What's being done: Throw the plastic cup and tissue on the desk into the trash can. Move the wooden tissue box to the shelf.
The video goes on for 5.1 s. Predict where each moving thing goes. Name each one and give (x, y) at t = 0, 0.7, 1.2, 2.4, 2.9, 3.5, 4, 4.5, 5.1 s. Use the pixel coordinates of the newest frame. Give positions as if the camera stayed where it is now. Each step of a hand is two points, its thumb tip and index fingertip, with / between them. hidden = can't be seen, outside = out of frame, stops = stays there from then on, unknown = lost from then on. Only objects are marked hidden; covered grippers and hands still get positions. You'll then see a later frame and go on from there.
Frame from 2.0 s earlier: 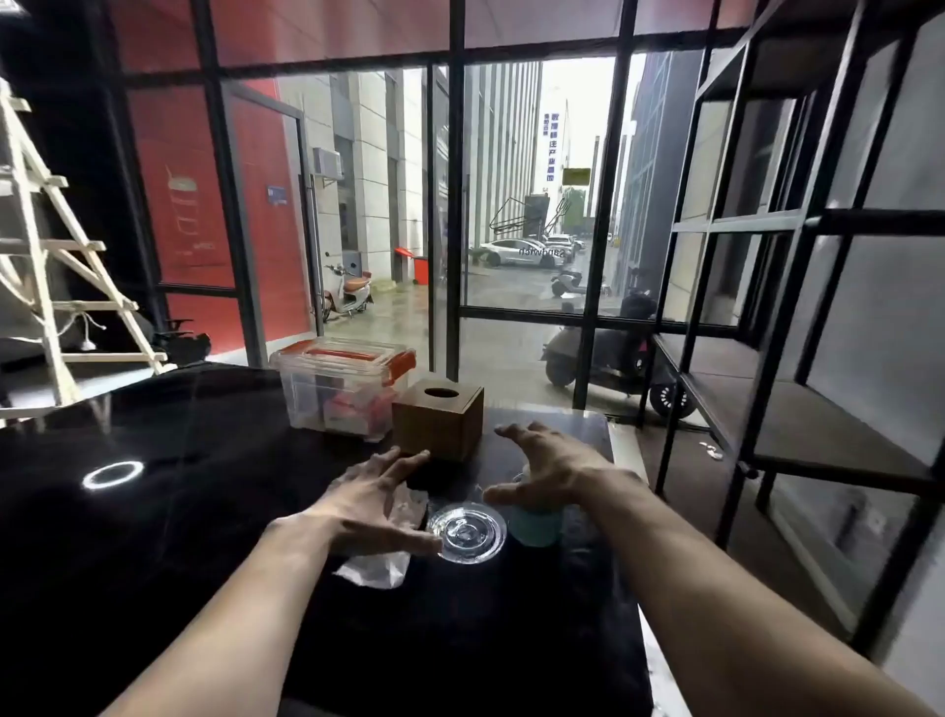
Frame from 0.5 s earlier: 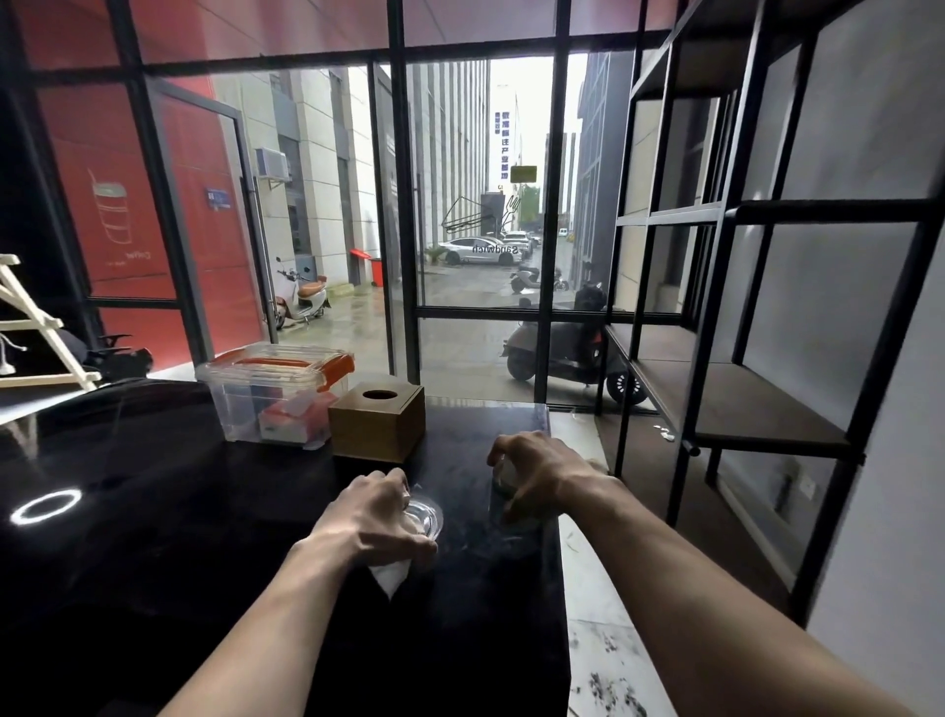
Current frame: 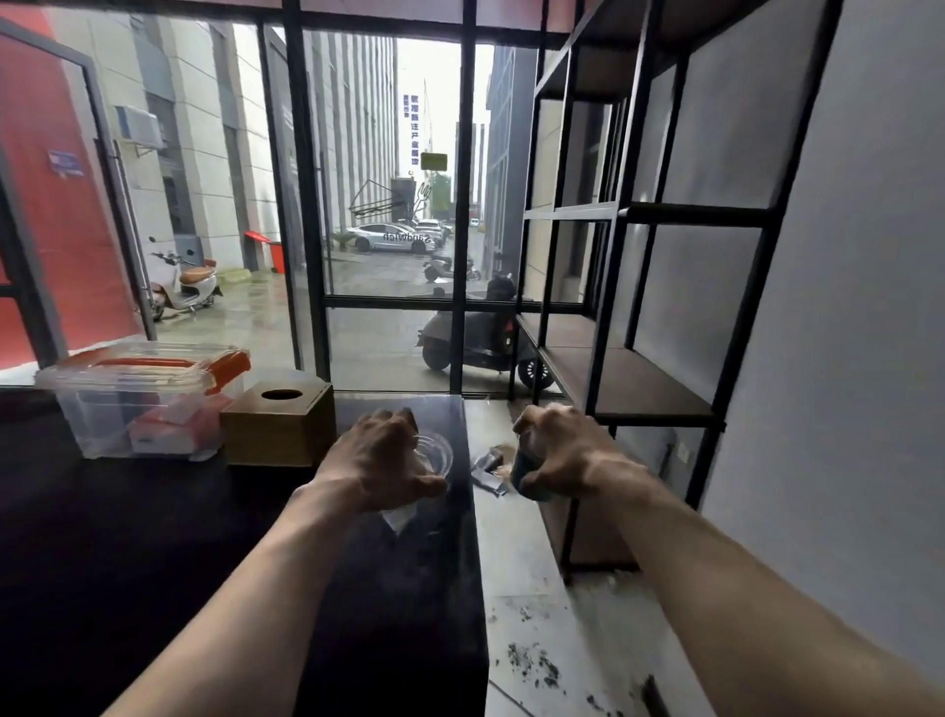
crumpled white tissue and clear plastic lid: (413, 479) (589, 534) (531, 623) outside hidden hidden hidden hidden hidden
teal plastic cup: (530, 469) (659, 504) (577, 605) hidden hidden hidden hidden hidden hidden
left hand: (448, 486)/(416, 440) (618, 521)/(582, 490) (551, 620)/(517, 602) outside (554, 639)/(507, 604) (640, 549)/(589, 489) (607, 537)/(546, 455) (307, 452)/(244, 415) (256, 388)/(245, 399)
right hand: (523, 483)/(514, 428) (654, 509)/(635, 478) (580, 615)/(565, 586) outside (564, 643)/(552, 616) (635, 537)/(616, 492) (603, 524)/(583, 467) (372, 452)/(383, 412) (306, 392)/(335, 399)

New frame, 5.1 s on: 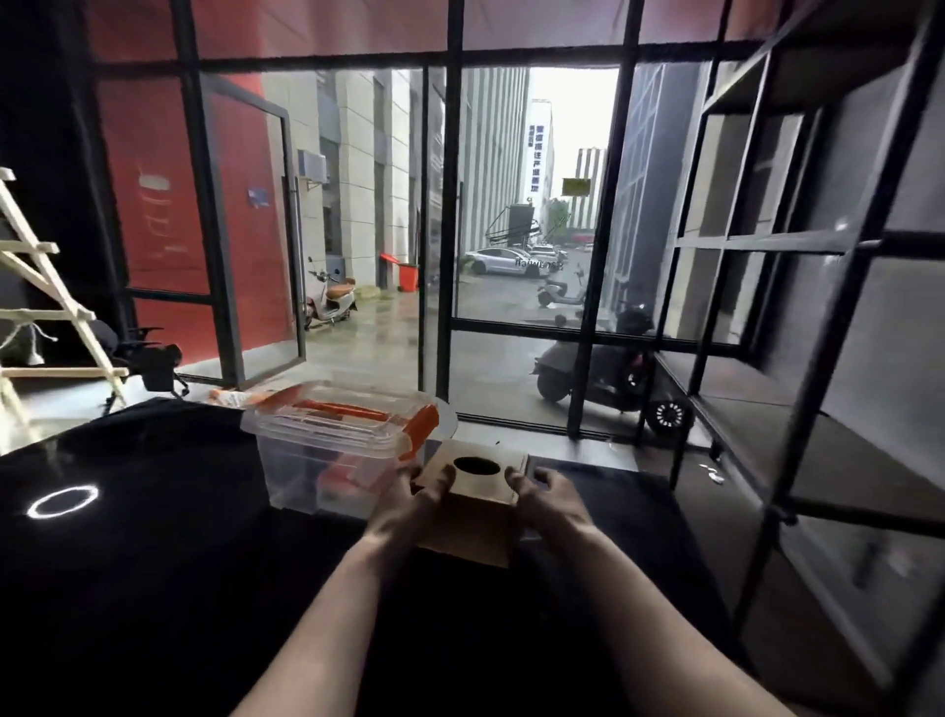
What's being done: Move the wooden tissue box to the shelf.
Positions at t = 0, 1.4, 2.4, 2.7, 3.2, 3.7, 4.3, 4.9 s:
wooden tissue box: (472, 500) outside outside (835, 442) (761, 384) (701, 354) (711, 353) (763, 395)
left hand: (458, 461)/(434, 464) outside (925, 510)/(900, 502) (807, 415)/(794, 414) (744, 366)/(734, 366) (688, 342)/(682, 342) (702, 345)/(701, 346) (754, 392)/(758, 391)
right hand: (504, 466)/(526, 472) outside outside (864, 420)/(855, 419) (781, 367)/(773, 371) (715, 343)/(714, 345) (723, 348)/(734, 352) (774, 397)/(784, 402)

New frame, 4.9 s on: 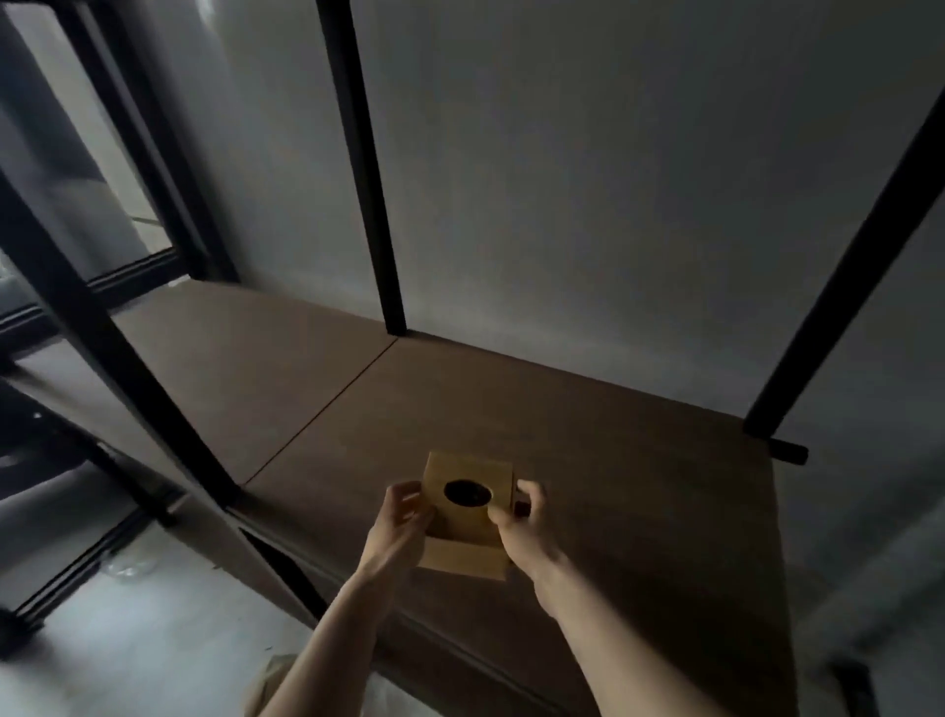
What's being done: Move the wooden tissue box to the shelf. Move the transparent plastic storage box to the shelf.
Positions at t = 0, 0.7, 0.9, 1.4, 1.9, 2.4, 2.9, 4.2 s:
wooden tissue box: (465, 513) (463, 543) stops
left hand: (428, 506)/(428, 491) (423, 525)/(429, 511) (431, 510)/(430, 504) (536, 555)/(539, 469) outside unknown
right hand: (494, 501)/(509, 485) (471, 549)/(510, 523) (475, 541)/(517, 515) (573, 586)/(623, 529) outside unknown

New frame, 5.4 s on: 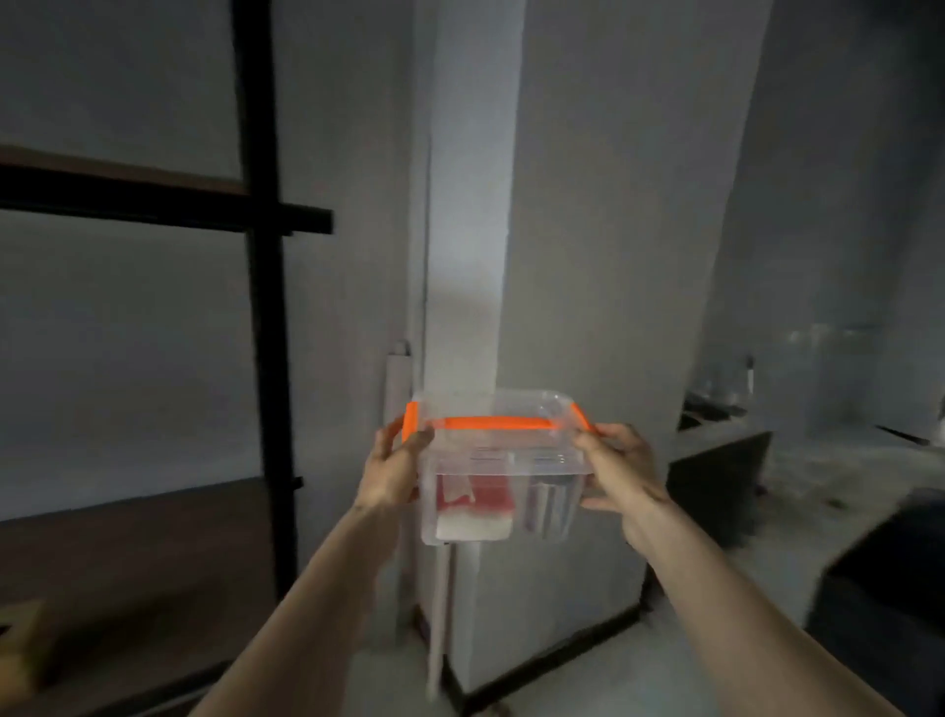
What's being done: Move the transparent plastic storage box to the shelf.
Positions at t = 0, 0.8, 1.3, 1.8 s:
clear storage box with orange handle: (498, 466) (61, 546) (129, 542) (139, 569)
left hand: (431, 430)/(415, 416) outside (44, 557)/(49, 540) (74, 590)/(64, 572)
right hand: (565, 431)/(580, 433) (156, 495)/(178, 492) (185, 508)/(202, 504) (178, 554)/(209, 543)

